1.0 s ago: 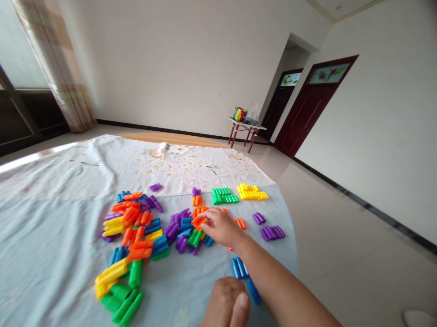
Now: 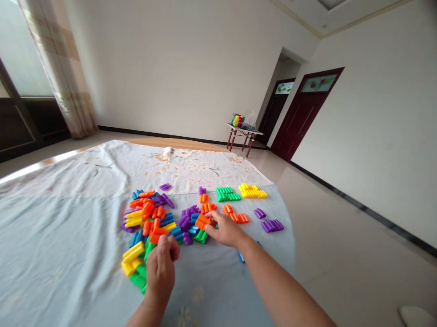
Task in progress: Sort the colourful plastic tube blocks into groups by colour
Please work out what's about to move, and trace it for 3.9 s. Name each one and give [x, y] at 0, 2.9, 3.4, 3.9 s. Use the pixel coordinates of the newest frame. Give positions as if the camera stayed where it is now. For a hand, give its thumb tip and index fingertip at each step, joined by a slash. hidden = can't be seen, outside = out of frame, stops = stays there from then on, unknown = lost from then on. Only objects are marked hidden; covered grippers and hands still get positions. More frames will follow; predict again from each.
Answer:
orange tube block: [203, 222] [231, 210] stops
purple double tube block: [202, 191] [202, 191] [200, 191] [174, 204]
right hand: [207, 229]/[202, 219] [196, 210]/[201, 202] [195, 194]/[198, 191] [178, 202]/[175, 201]

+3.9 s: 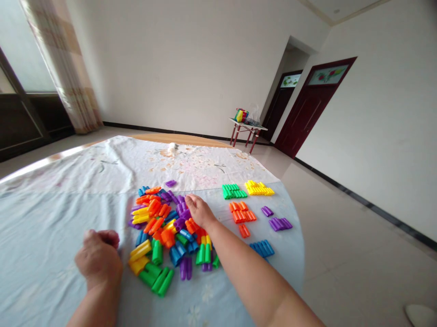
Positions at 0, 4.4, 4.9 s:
right hand: [185, 199]/[182, 197] [211, 223]/[204, 221] [206, 223]/[202, 220]

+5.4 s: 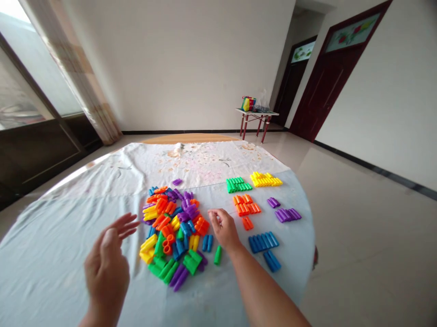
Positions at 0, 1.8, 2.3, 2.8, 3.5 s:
orange tube block: [201, 225] [213, 219] [250, 201] [252, 204] [250, 209]
left hand: [116, 234]/[130, 219] [133, 231]/[138, 229] [135, 230]/[138, 229] unknown
right hand: [213, 213]/[208, 213] [218, 226]/[209, 213] [252, 206]/[244, 194] [259, 208]/[246, 199] [211, 236]/[203, 228]

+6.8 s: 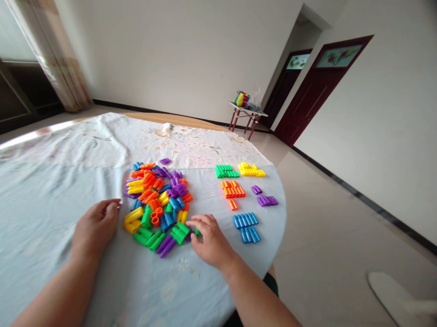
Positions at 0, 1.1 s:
green tube block: [180, 233] [187, 218]
right hand: [193, 236]/[184, 223] [188, 224]/[190, 211]

